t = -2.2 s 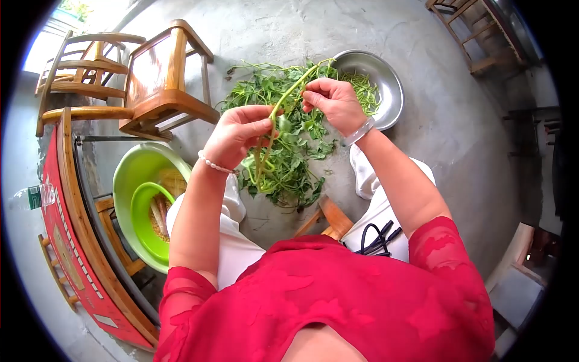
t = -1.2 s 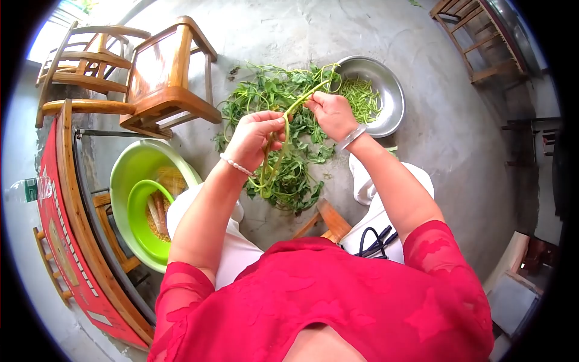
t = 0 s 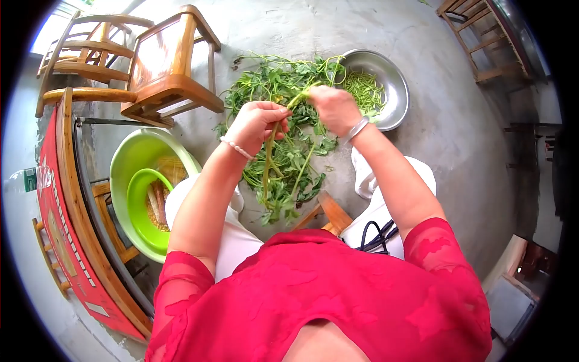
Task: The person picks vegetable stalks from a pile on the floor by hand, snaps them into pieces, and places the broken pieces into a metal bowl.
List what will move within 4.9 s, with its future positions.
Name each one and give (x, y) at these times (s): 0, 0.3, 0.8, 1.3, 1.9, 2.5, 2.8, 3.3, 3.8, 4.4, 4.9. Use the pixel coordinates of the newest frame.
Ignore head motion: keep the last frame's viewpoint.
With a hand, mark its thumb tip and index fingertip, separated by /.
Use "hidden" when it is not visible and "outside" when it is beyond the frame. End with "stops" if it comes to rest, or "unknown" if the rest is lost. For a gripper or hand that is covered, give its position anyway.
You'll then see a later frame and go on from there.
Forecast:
long green vine stem: (281, 118) (282, 100) (288, 102) (292, 114) (280, 100) (284, 105) (301, 108) (296, 101) (293, 98) (266, 89) (293, 102)
bunch of leafy green stalks: (313, 98) (302, 111) (319, 93) (316, 88) (302, 116) (314, 100) (318, 105) (311, 113) (337, 88) (302, 121) (318, 111)
left hand: (284, 109)/(286, 113) (280, 98)/(285, 100) (289, 114)/(287, 107) (295, 122)/(293, 123) (284, 104)/(285, 105) (288, 114)/(288, 110) (305, 127)/(309, 111) (300, 122)/(305, 112) (295, 123)/(298, 118) (267, 98)/(275, 92) (298, 119)/(296, 118)
right hand: (316, 99)/(314, 96) (292, 106)/(283, 108) (304, 93)/(300, 91) (315, 86)/(317, 86) (296, 119)/(293, 116) (293, 99)/(300, 103) (302, 105)/(306, 107) (298, 109)/(302, 106) (337, 82)/(334, 78) (288, 117)/(282, 119) (301, 101)/(299, 104)

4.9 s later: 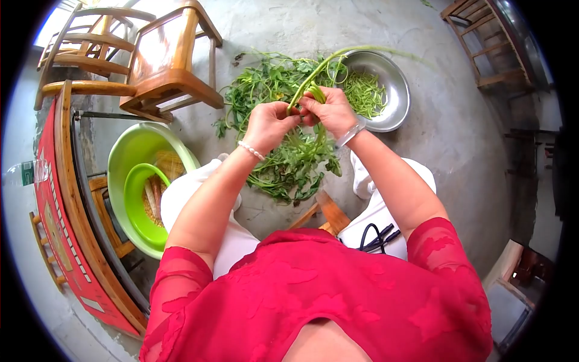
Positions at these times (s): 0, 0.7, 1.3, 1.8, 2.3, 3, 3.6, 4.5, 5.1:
long green vine stem: (294, 100) (280, 108) (286, 112) (278, 88) (285, 96) (255, 100) hidden hidden hidden
bunch of leafy green stalks: (319, 110) (303, 116) (329, 95) (305, 125) (304, 118) (350, 105) (297, 117) (279, 120) (223, 108)
single thin leafy stalk: hidden hidden hidden hidden hidden hidden hidden (304, 101) (352, 78)
left hand: (299, 118)/(297, 116) (285, 101)/(284, 105) (291, 117)/(296, 116) (286, 99)/(291, 94) (291, 117)/(290, 118) (259, 123)/(249, 115) (311, 121)/(319, 125) (298, 117)/(298, 118) (230, 82)/(231, 90)
right hand: (303, 100)/(301, 102) (285, 124)/(290, 119) (323, 92)/(328, 90) (288, 124)/(293, 124) (293, 127)/(293, 121) (333, 78)/(332, 84) (304, 95)/(301, 91) (305, 97)/(306, 101) (397, 54)/(392, 55)

